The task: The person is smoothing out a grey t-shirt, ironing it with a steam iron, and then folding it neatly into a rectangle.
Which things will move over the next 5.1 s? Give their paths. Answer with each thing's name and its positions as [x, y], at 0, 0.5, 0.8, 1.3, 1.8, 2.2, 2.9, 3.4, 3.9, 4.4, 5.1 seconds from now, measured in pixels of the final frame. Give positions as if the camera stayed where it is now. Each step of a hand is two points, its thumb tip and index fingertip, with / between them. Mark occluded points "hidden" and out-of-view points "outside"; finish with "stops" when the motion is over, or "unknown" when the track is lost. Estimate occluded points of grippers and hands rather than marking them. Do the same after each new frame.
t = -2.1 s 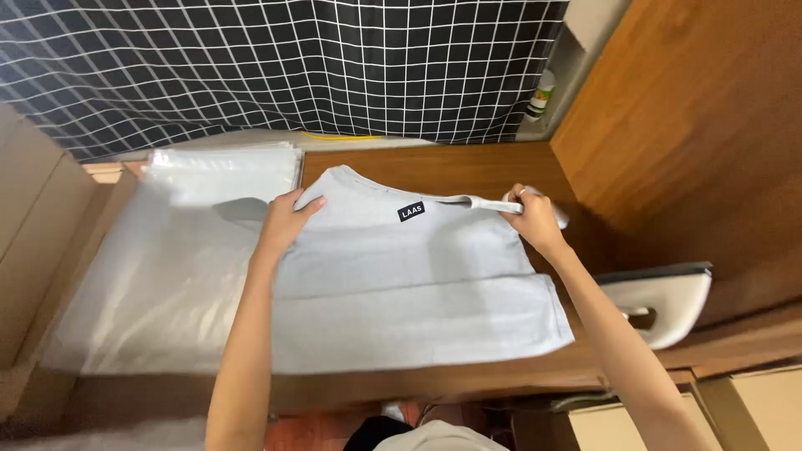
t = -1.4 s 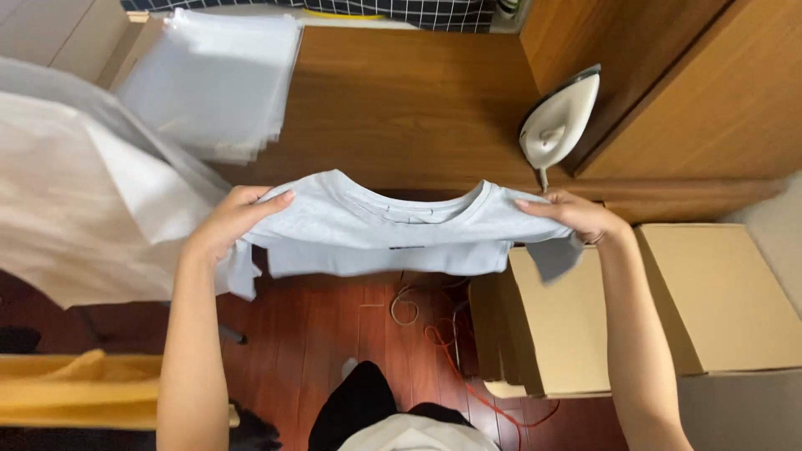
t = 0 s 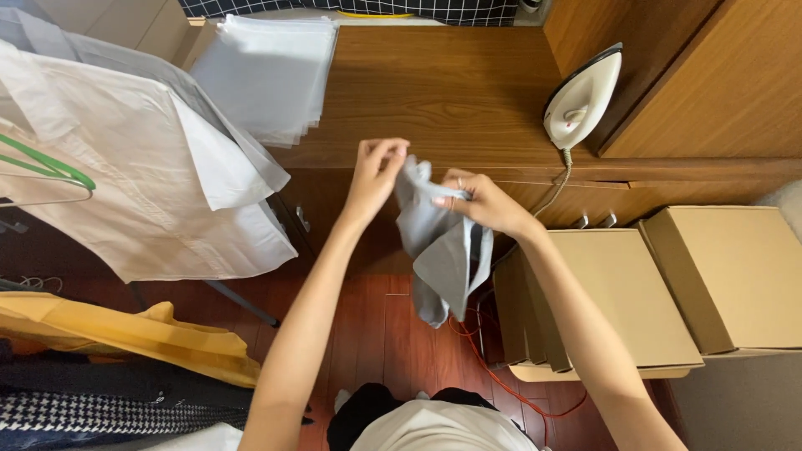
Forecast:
light grey t-shirt: [441, 244] [440, 291] [434, 288] [454, 292] [448, 310] [421, 271] [404, 179] [403, 106] [417, 92] [417, 100] [416, 91]
left hand: [402, 148]/[407, 143] [455, 223]/[456, 189] [459, 238]/[456, 191] [459, 241]/[455, 205] [460, 253]/[460, 218] [377, 199]/[373, 200] [316, 119]/[319, 123] [331, 44]/[334, 51] [353, 17]/[352, 27] [385, 60]/[378, 45] [388, 41]/[381, 33]
right hand: [435, 206]/[435, 209] [451, 208]/[458, 192] [443, 223]/[451, 213] [443, 228]/[440, 229] [428, 231]/[444, 248] [484, 224]/[485, 207] [502, 132]/[497, 118] [488, 60]/[484, 48] [484, 44]/[486, 39] [450, 60]/[459, 41] [449, 47]/[457, 34]

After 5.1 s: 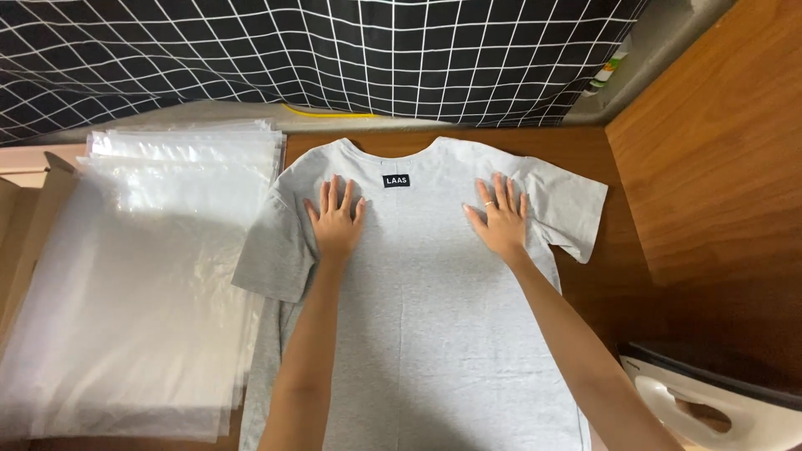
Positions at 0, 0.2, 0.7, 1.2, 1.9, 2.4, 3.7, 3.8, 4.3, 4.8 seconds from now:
light grey t-shirt: [414, 294] [413, 292] [412, 296] [410, 292] [409, 285] [408, 278] stops
left hand: [363, 201]/[352, 181] [351, 198]/[342, 180] [270, 232]/[249, 227] [199, 209]/[170, 228] [171, 212]/[160, 201] [271, 189]/[261, 169] [371, 181]/[360, 158] [384, 185]/[372, 163] stops
right hand: [465, 211]/[479, 182] [465, 206]/[479, 178] [465, 207]/[478, 179] [465, 207]/[478, 179] [464, 206]/[477, 179] [464, 205]/[476, 178] [450, 195]/[456, 169] [470, 186]/[480, 161] [546, 195]/[560, 175] [520, 199]/[534, 178]

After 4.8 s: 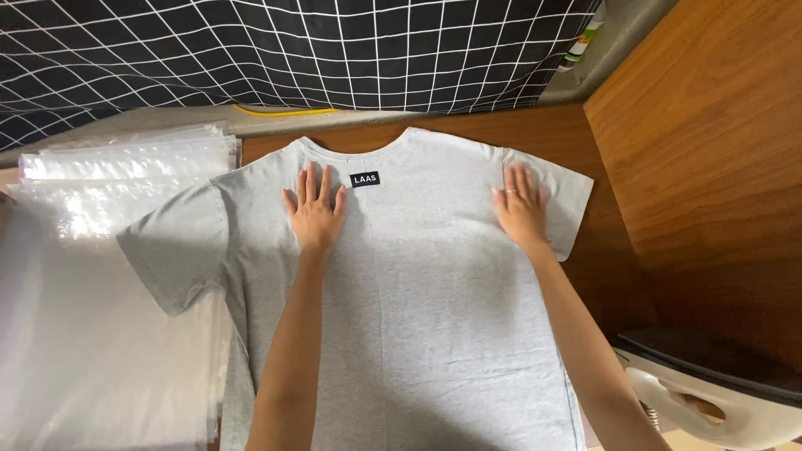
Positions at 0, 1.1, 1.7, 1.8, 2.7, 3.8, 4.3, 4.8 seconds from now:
light grey t-shirt: [386, 288] [378, 282] [380, 309] [381, 314] [379, 335] [365, 358] [370, 368] [378, 372]
left hand: [344, 189]/[329, 168] [283, 184]/[262, 168] [283, 259]/[258, 242] [312, 270]/[291, 251] [238, 345]/[223, 318] [215, 430]/[208, 425] outside outside
right hand: [495, 193]/[508, 169] [453, 172]/[469, 151] [465, 239]/[478, 215] [435, 256]/[441, 232] [464, 308]/[471, 282] [489, 393]/[507, 363] [492, 398]/[511, 367] [522, 408]/[533, 384]

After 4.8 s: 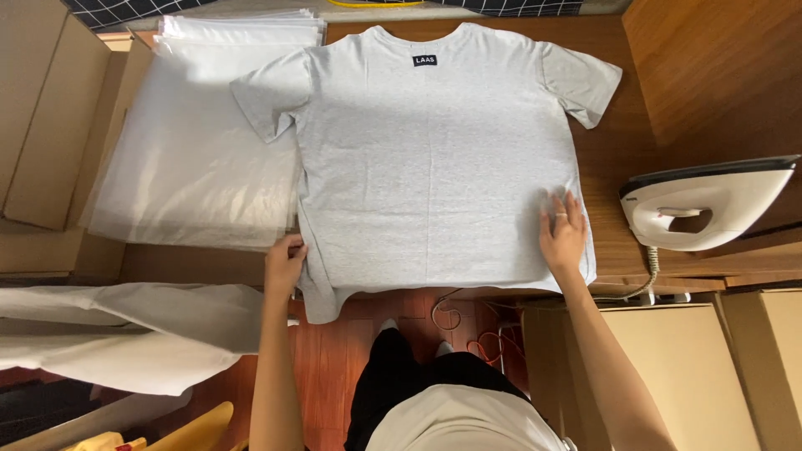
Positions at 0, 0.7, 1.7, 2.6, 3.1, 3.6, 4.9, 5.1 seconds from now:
light grey t-shirt: [432, 163] [437, 174] [434, 181] [432, 172] [428, 166] [424, 162] [424, 150] [425, 154]
left hand: [304, 246]/[305, 239] [278, 254]/[274, 256] [272, 239]/[278, 237] [288, 199]/[284, 200] [305, 166]/[299, 157] [296, 153]/[290, 148] [300, 120]/[298, 130] [293, 127]/[289, 133]
right hand: [543, 215]/[554, 197] [565, 233]/[575, 212] [567, 238]/[577, 216] [544, 216]/[549, 195] [538, 185]/[548, 170] [537, 153]/[548, 138] [541, 139]/[552, 124] [540, 138]/[551, 123]

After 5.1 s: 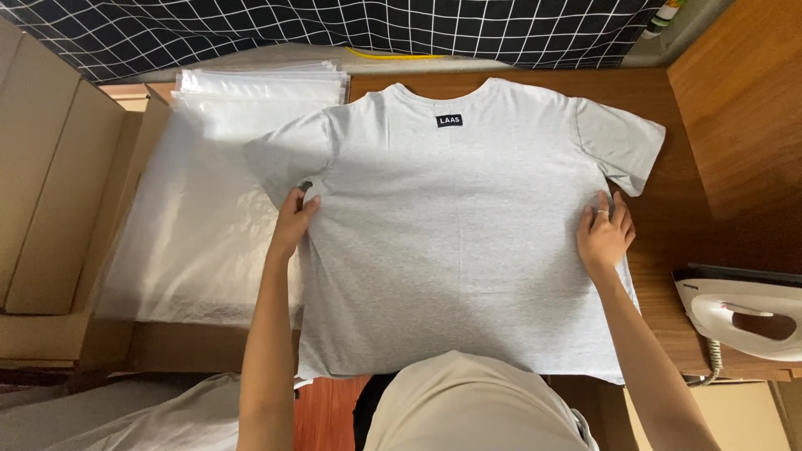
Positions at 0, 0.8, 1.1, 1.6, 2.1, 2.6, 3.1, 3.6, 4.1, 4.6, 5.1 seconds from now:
light grey t-shirt: [460, 228] [463, 227] [462, 228] [460, 228] [460, 226] [465, 233] [465, 234] [468, 237] [470, 240] [474, 251] [467, 238]
left hand: [316, 199]/[312, 203] [340, 245]/[330, 239] [319, 238]/[308, 237] [313, 240]/[308, 243] [320, 255]/[314, 265] [326, 283]/[318, 289] [309, 297]/[311, 310] [322, 326]/[309, 337] [312, 328]/[301, 335] [342, 365]/[329, 338] [408, 284]/[401, 256]
right hand: [588, 211]/[601, 195] [590, 213]/[600, 196] [590, 213]/[601, 198] [591, 212]/[602, 196] [579, 225]/[593, 207] [546, 277]/[554, 251] [584, 314]/[591, 288] [592, 324]/[601, 299] [616, 330]/[621, 304] [601, 336]/[605, 310] [572, 291]/[576, 269]

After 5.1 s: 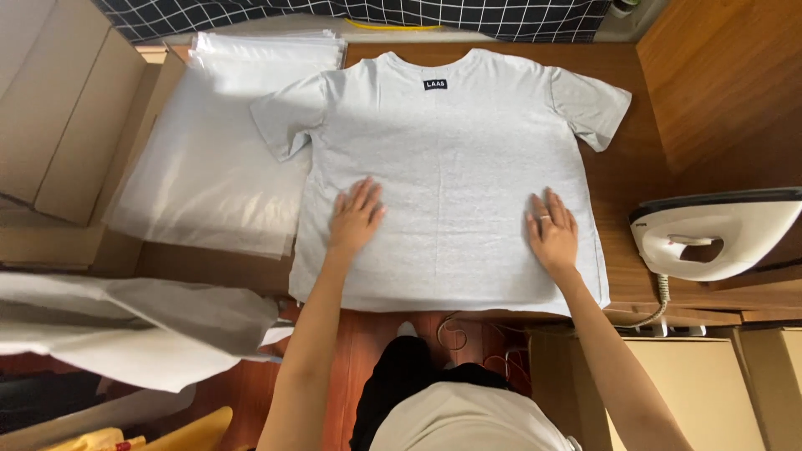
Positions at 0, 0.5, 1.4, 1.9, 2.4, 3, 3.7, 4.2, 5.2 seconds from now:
white steam iron: [709, 234] [709, 234] [709, 234] [709, 234] [709, 234] [713, 232] [549, 275] [486, 272] [503, 279]
left hand: [384, 211]/[380, 188] [360, 168]/[354, 149] [294, 118]/[289, 113] [309, 121]/[289, 107] [329, 129]/[319, 118] [379, 228]/[371, 213] [452, 238]/[441, 222] [450, 233]/[442, 216] [434, 221]/[430, 217]
right hand: [528, 218]/[533, 199] [526, 189]/[534, 175] [535, 182]/[539, 164] [536, 182]/[540, 163] [557, 188]/[557, 173] [693, 251]/[717, 255] [555, 251]/[554, 252] [475, 249]/[476, 246] [504, 255]/[506, 256]

